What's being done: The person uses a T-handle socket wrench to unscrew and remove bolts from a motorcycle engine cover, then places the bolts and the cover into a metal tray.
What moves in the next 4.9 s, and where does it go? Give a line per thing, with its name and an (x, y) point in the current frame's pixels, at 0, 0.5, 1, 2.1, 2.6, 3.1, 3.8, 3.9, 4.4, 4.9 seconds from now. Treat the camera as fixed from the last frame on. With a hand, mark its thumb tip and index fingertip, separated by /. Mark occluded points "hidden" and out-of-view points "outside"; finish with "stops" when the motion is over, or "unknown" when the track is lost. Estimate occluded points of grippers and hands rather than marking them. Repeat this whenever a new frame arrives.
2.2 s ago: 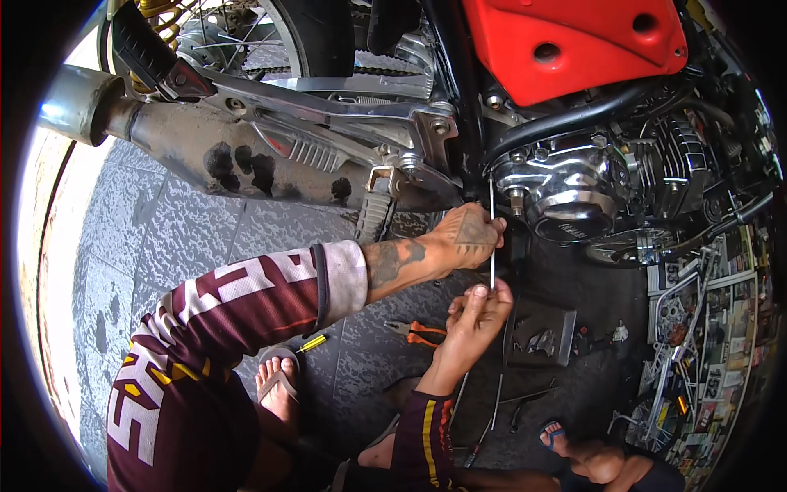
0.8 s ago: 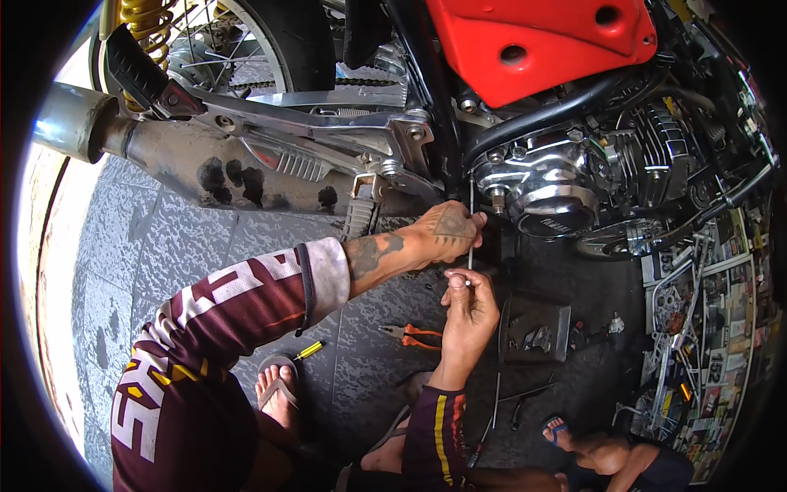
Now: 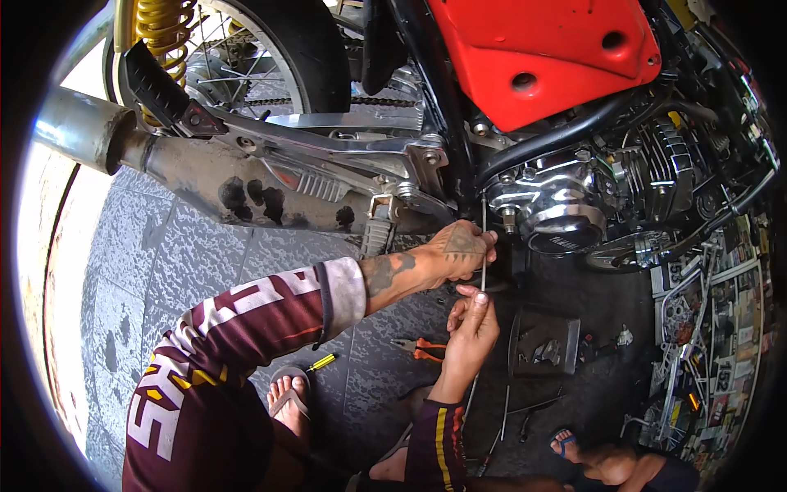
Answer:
right hand: (485, 294)/(461, 290) (493, 292)/(452, 301) (495, 296)/(471, 298) (489, 289)/(468, 293) (495, 291)/(450, 300) (486, 295)/(477, 288) (518, 298)/(488, 295) (520, 307)/(498, 293) (490, 290)/(473, 304) (480, 290)/(457, 302)

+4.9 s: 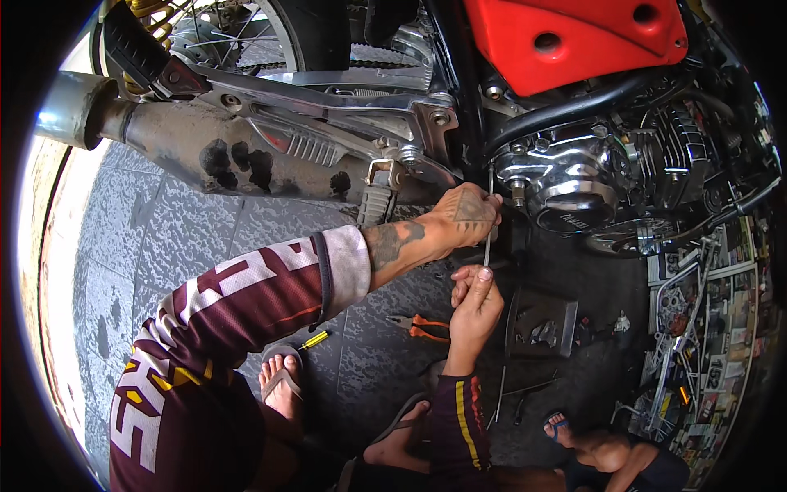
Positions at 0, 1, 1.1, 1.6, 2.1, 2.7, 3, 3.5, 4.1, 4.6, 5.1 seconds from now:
L-shaped steel hex key: (489, 224) (487, 227) (494, 232) (498, 228) (489, 226) (493, 225) (497, 231) (497, 238) (491, 223) (485, 216) (486, 225)
right hand: (484, 268)/(458, 280) (477, 277)/(482, 263) (468, 279)/(505, 256) (522, 284)/(499, 264) (487, 274)/(469, 268) (490, 267)/(473, 281) (509, 274)/(472, 278) (503, 283)/(487, 293) (484, 273)/(486, 268) (471, 259)/(473, 243) (510, 361)/(508, 361)

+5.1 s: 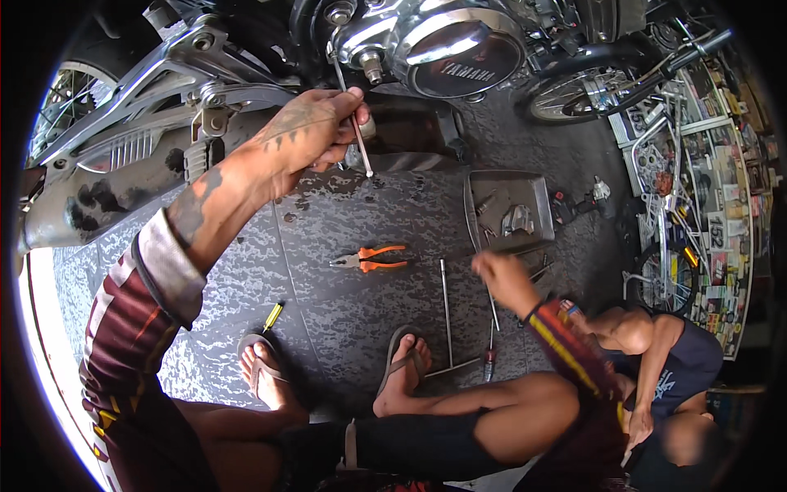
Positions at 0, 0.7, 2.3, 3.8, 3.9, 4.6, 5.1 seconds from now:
L-shaped steel hex key: (354, 123) (347, 125) (384, 118) (371, 127) stops
long steel T-handle socket wrench: (448, 317) (448, 317) hidden (544, 98) (544, 96) (523, 141) (514, 152)
left hand: (368, 90)/(364, 124) (358, 91)/(352, 124) (385, 85)/(391, 118) (368, 77)/(373, 112) stops
right hand: (481, 265)/(479, 266) (489, 381)/(491, 383) unknown

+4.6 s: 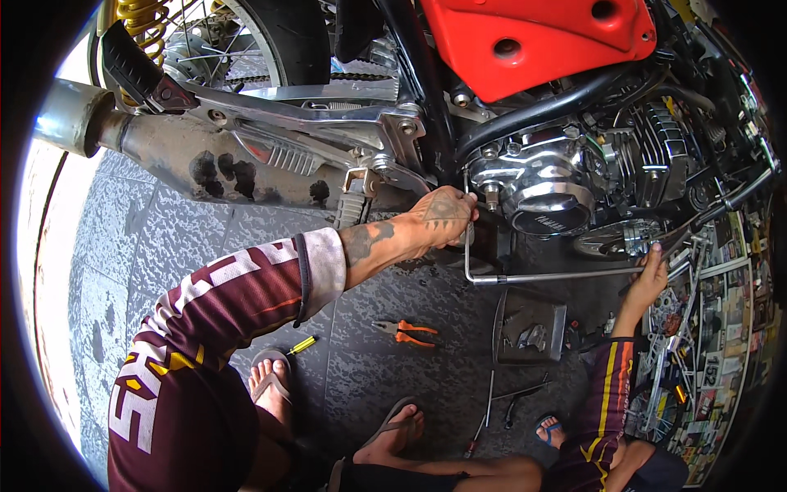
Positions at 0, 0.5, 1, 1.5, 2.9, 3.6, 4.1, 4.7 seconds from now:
long steel T-handle socket wrench: (566, 276) (555, 281) (546, 284) (560, 278) (593, 223) (578, 262) (573, 265) (565, 271)
right hand: (659, 245)/(648, 260) (635, 258)/(624, 271) (616, 266)/(605, 279) (646, 252)/(635, 266) (699, 114)/(695, 97) (690, 208)/(682, 206) (688, 215)/(681, 214) (673, 230)/(665, 241)

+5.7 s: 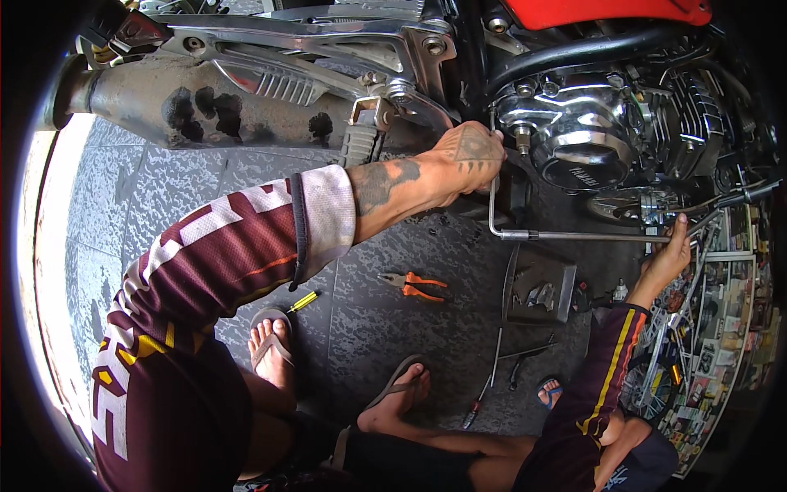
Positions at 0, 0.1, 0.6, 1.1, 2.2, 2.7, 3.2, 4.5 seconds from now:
L-shaped steel hex key: (493, 182) (493, 183) (494, 184) (490, 178) (531, 207) (536, 201) (520, 198) (525, 191)
long steel T-handle socket wrench: (594, 236) (593, 237) (587, 239) (600, 229) hidden hidden hidden (585, 258)
left hand: (496, 127)/(499, 159) (494, 126)/(498, 159) (495, 126)/(498, 157) (499, 134)/(494, 164) (528, 166)/(535, 192) (530, 160)/(539, 188) (519, 145)/(527, 174) (519, 185)/(537, 213)
right hand: (683, 217)/(676, 224) (682, 217)/(675, 224) (675, 220)/(667, 234) (703, 209)/(691, 221) unknown

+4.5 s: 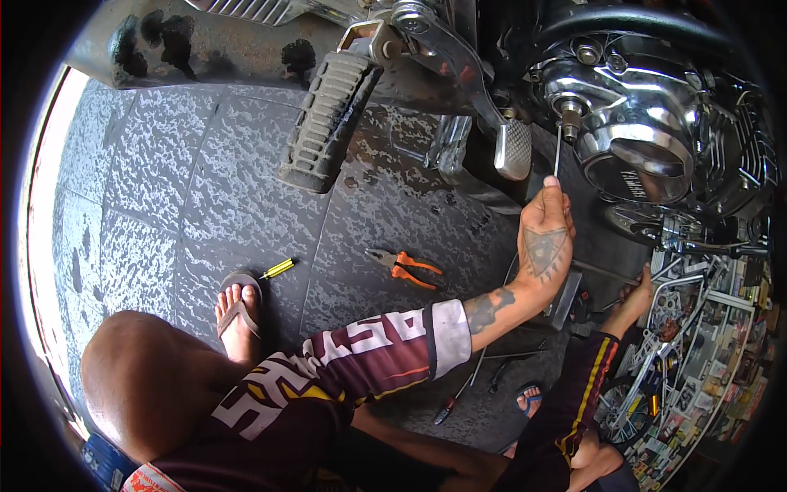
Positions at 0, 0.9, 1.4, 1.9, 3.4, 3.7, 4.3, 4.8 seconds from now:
L-shaped steel hex key: (555, 184) (558, 190) (551, 206) (560, 194) (561, 188) (560, 184) stops
long steel T-handle socket wrench: (596, 271) (585, 280) (654, 310) (685, 295) (697, 286) (695, 281) (716, 208) (713, 238)
left hand: (549, 176)/(564, 214) (552, 187)/(562, 225) (542, 194)/(556, 232) (554, 186)/(567, 221) (555, 183)/(568, 218) (553, 181)/(565, 217) (550, 171)/(552, 210) (548, 166)/(546, 204)
right hand: (648, 265)/(640, 281) (612, 265)/(601, 278) (757, 320)/(756, 311) unknown

